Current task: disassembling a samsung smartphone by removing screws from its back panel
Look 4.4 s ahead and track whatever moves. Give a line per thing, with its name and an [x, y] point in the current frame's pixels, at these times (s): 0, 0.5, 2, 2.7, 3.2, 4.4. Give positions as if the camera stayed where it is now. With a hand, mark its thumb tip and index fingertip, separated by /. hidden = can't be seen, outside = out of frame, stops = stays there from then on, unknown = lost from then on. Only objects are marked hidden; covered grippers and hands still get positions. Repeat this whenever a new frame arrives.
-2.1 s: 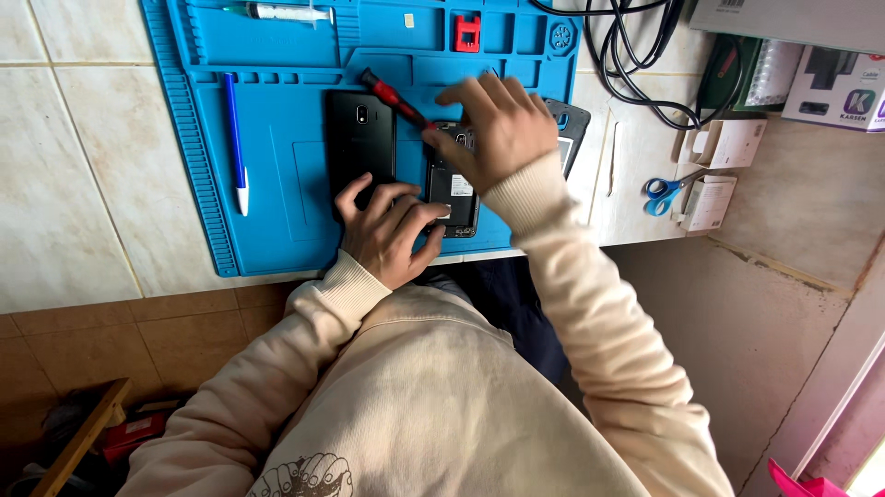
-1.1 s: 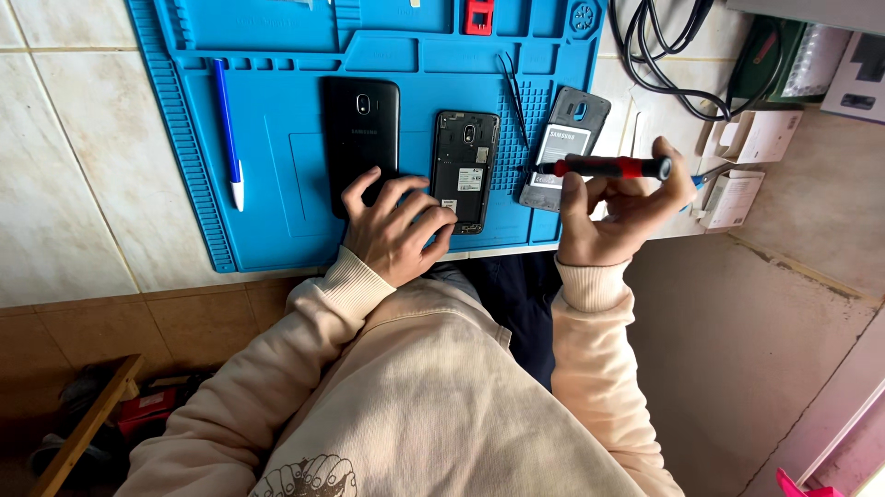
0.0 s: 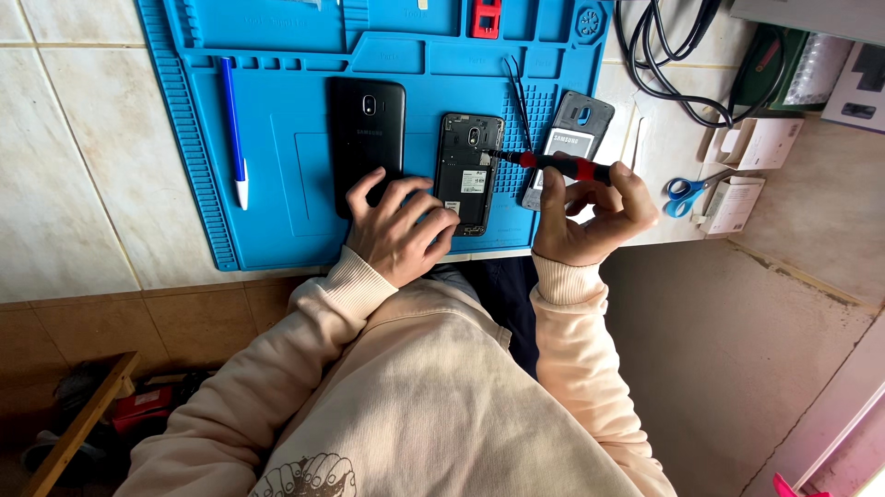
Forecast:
red and black precision screwdriver: [553, 163] [551, 159] [550, 158] [518, 173] [517, 166] [527, 162]
right hand: [551, 166]/[617, 168] [547, 162]/[612, 165] [545, 158]/[612, 158] [512, 184]/[533, 178] [520, 177]/[524, 160] [518, 188]/[526, 142]

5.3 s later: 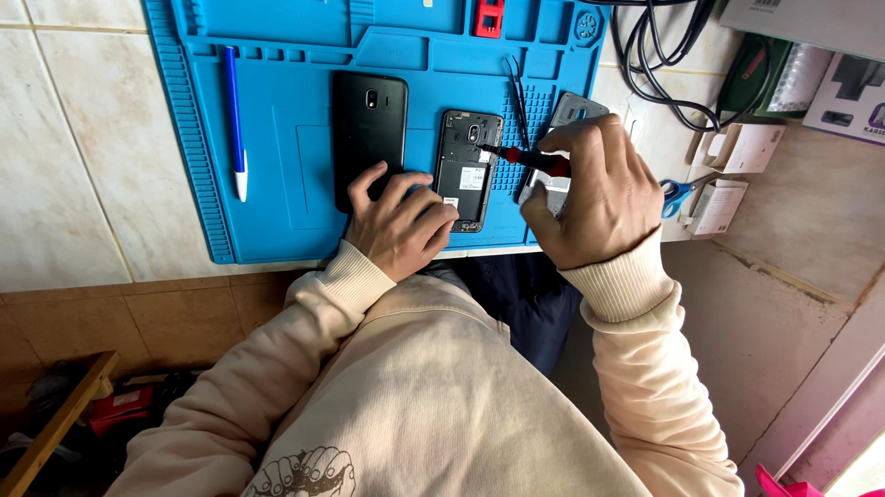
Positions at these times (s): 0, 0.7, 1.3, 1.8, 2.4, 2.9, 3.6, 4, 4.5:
red and black precision screwdriver: [534, 160] [509, 162] [548, 154] [533, 180] [547, 172] [546, 174] [519, 163] [506, 159] [514, 156]
left hand: [448, 213]/[445, 220] [446, 214]/[443, 220] [451, 215]/[449, 213] [457, 221]/[462, 204] [459, 216]/[455, 214] stops
right hand: [539, 182]/[554, 149] [508, 177]/[514, 149] [545, 174]/[569, 173] [543, 208]/[563, 208] [578, 179]/[587, 180] [580, 178]/[591, 182] [503, 167]/[539, 173] [488, 171]/[522, 165] [524, 146]/[541, 155]

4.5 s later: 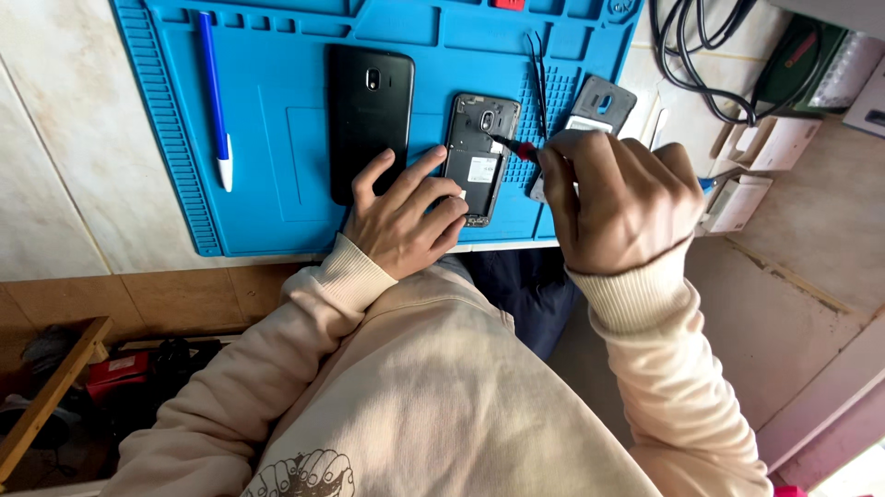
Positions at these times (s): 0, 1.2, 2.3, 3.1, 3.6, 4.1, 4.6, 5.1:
red and black precision screwdriver: [536, 156] [522, 170] [541, 172] [548, 173] [553, 167] [557, 168] [524, 160] [443, 164]
left hand: [463, 204]/[458, 209] [461, 204]/[456, 211] [463, 208]/[455, 211] [462, 206]/[455, 212] [463, 208]/[455, 213] [463, 208]/[455, 212] [470, 222]/[485, 192] [461, 216]/[472, 185]
right hand: [548, 146]/[567, 156] [550, 203]/[531, 173] [540, 198]/[566, 170] [555, 193]/[575, 163] [537, 173]/[578, 157] [560, 172]/[573, 169] [525, 204]/[550, 211] [481, 208]/[485, 204]

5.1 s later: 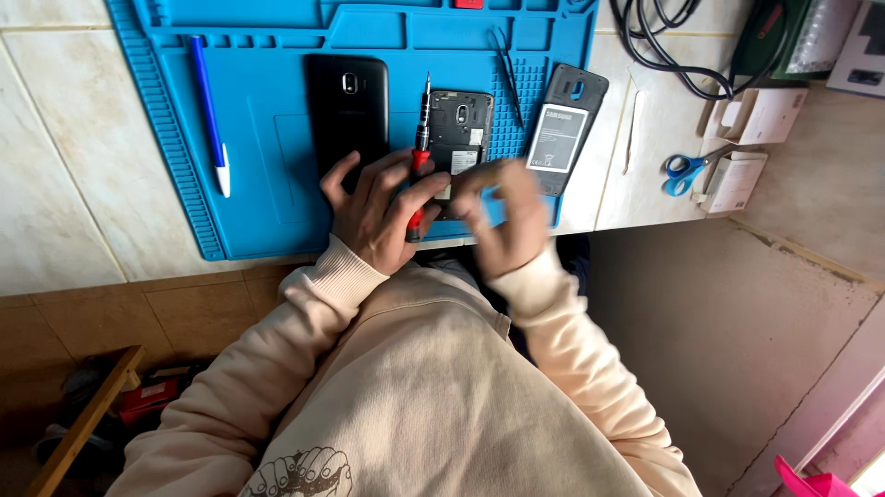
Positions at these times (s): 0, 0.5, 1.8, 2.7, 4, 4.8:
black curved tweezers: [510, 79] [510, 80] [509, 156] stops
left hand: [442, 207]/[450, 175] [433, 190]/[442, 165] [438, 193]/[447, 156] stops
right hand: [459, 196]/[465, 194] [504, 92]/[527, 94] [504, 163]/[517, 166] stops

